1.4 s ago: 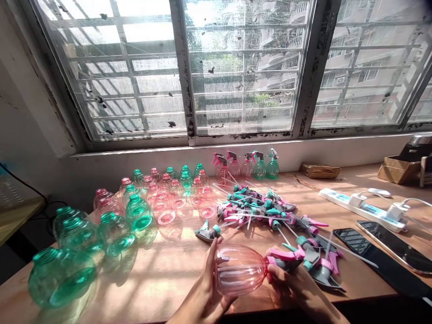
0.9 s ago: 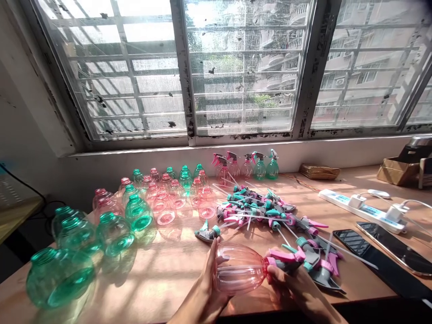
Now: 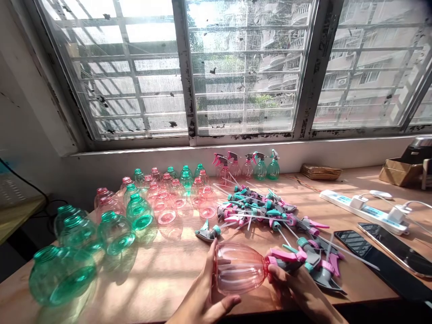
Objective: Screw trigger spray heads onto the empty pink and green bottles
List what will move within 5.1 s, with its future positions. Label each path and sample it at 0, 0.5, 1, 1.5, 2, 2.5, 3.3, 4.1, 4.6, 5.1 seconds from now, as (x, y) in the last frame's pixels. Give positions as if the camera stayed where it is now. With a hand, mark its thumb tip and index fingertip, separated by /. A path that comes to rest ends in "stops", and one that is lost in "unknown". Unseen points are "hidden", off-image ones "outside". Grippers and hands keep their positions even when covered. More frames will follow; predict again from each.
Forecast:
left hand: (232, 298)/(215, 240) (234, 299)/(213, 240) (236, 306)/(212, 240) (235, 303)/(213, 240) (234, 301)/(213, 239) (231, 295)/(216, 241) unknown

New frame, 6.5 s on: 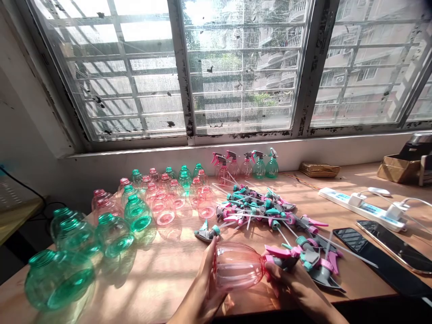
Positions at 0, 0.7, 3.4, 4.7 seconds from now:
left hand: (228, 286)/(214, 237) (229, 289)/(213, 240) (225, 294)/(217, 245) (226, 300)/(211, 242)
right hand: (263, 262)/(270, 285) (265, 261)/(274, 284) (269, 259)/(277, 275) (265, 262)/(274, 279)

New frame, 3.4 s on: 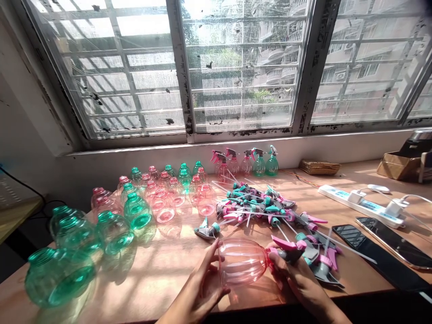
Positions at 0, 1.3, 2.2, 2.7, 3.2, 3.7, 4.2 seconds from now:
right hand: (268, 256)/(276, 271) (264, 258)/(273, 275) (266, 256)/(272, 279) (266, 256)/(276, 278) (264, 258)/(273, 273) (264, 257)/(273, 279) (264, 257)/(272, 279)

